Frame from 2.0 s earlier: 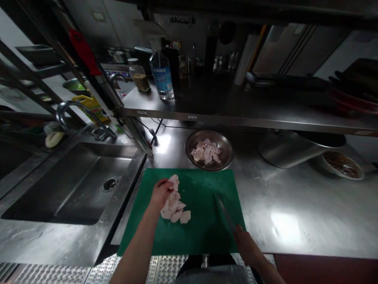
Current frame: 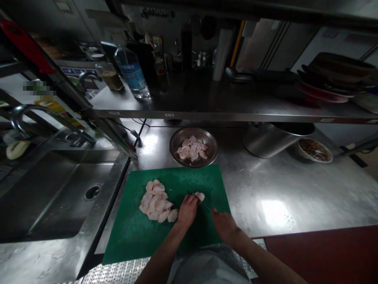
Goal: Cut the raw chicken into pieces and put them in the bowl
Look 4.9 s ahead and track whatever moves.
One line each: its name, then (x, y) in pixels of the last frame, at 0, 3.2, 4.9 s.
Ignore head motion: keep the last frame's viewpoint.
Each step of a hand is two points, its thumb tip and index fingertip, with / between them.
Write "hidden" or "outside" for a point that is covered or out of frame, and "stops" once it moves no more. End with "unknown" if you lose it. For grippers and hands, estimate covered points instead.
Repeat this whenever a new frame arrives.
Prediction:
left hand: (195, 203)/(199, 203) (191, 199)/(194, 199) (188, 202)/(191, 203)
right hand: (214, 217)/(212, 213) (222, 219)/(219, 211) (210, 223)/(207, 217)

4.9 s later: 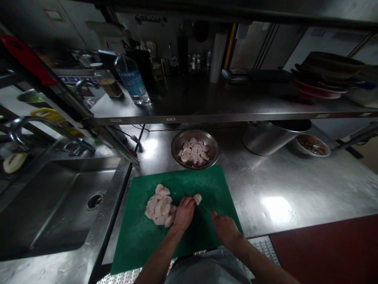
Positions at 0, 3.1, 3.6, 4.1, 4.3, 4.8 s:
kitchen knife: (210, 212) (211, 211) (206, 210) (205, 211) (213, 203) (226, 209)
raw chicken piece: hidden (197, 197) (196, 197) (196, 198) (197, 198) (200, 168)
left hand: (194, 204)/(197, 205) (195, 202)/(199, 204) (194, 205)/(197, 206) (192, 207)/(196, 207) (195, 202)/(195, 200) (198, 175)/(196, 172)
right hand: (216, 223)/(213, 217) (216, 221)/(215, 218) (214, 218)/(211, 216) (213, 219)/(209, 215) (224, 216)/(218, 210) (236, 223)/(231, 221)

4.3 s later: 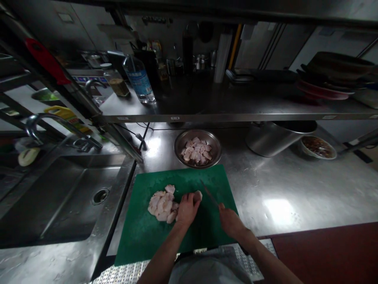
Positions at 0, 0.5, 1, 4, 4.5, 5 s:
kitchen knife: (215, 201) (228, 209) (227, 207) (230, 208) (225, 209) (219, 203)
raw chicken piece: (198, 196) (203, 166) hidden hidden hidden hidden
raw chicken piece: (170, 189) (170, 189) hidden (209, 192) hidden hidden
raw chicken piece: hidden hidden hidden hidden (166, 200) (192, 190)
left hand: (197, 200)/(197, 198) (200, 173)/(199, 170) unknown
right hand: (226, 215)/(220, 208) (237, 222)/(232, 220) (238, 221)/(232, 218) (238, 224)/(233, 223) (233, 222)/(228, 221) (226, 212)/(222, 210)

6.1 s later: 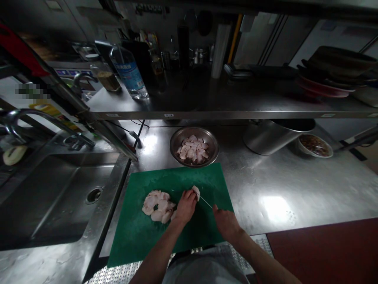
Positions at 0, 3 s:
kitchen knife: (210, 206) (214, 216)
left hand: (194, 199)/(198, 197) (179, 198)/(179, 196)
right hand: (219, 217)/(215, 212) (235, 232)/(224, 222)

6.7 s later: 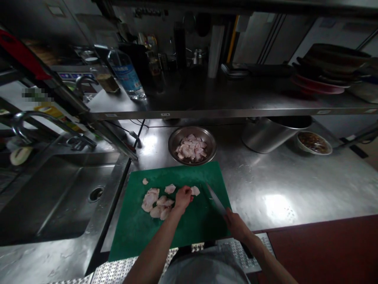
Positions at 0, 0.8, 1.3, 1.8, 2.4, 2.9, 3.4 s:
kitchen knife: (221, 207) (210, 199) (202, 195) (204, 199) (220, 198) (225, 205) (211, 204)
raw chicken piece: (194, 191) (194, 187) (194, 187) (193, 188) (194, 187) (178, 158) hidden
left hand: (193, 190)/(193, 191) (191, 191)/(194, 189) (191, 192)/(194, 192) (190, 193)/(194, 191) (193, 191)/(194, 187) (180, 163)/(180, 158) (174, 189)/(176, 187)
right hand: (227, 216)/(224, 215) (217, 212)/(214, 203) (208, 204)/(206, 202) (211, 208)/(207, 206) (230, 213)/(225, 208) (233, 222)/(228, 220) (220, 214)/(216, 212)

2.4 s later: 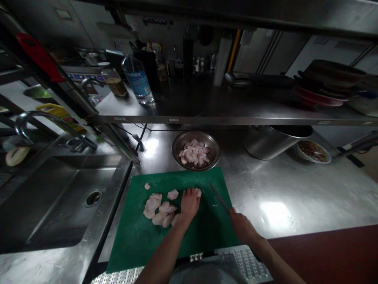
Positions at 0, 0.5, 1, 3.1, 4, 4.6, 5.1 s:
kitchen knife: (224, 204) (229, 212) (215, 210) (203, 212) (227, 211) (215, 205) (211, 211)
raw chicken piece: (198, 192) (184, 162) hidden hidden hidden hidden hidden
raw chicken piece: (172, 194) (172, 194) (178, 189) (192, 197) (192, 165) hidden hidden
raw chicken piece: hidden hidden hidden hidden hidden (186, 195) (197, 201)
left hand: (197, 197)/(198, 193) (186, 168)/(186, 162) (178, 194)/(180, 192) (189, 204)/(193, 203) (198, 173)/(196, 166) (185, 198)/(186, 194) (194, 203)/(197, 202)
right hand: (235, 220)/(229, 215) (238, 230)/(233, 228) (224, 222)/(220, 219) (213, 223)/(208, 216) (237, 228)/(231, 227) (223, 216)/(219, 213) (224, 225)/(217, 215)

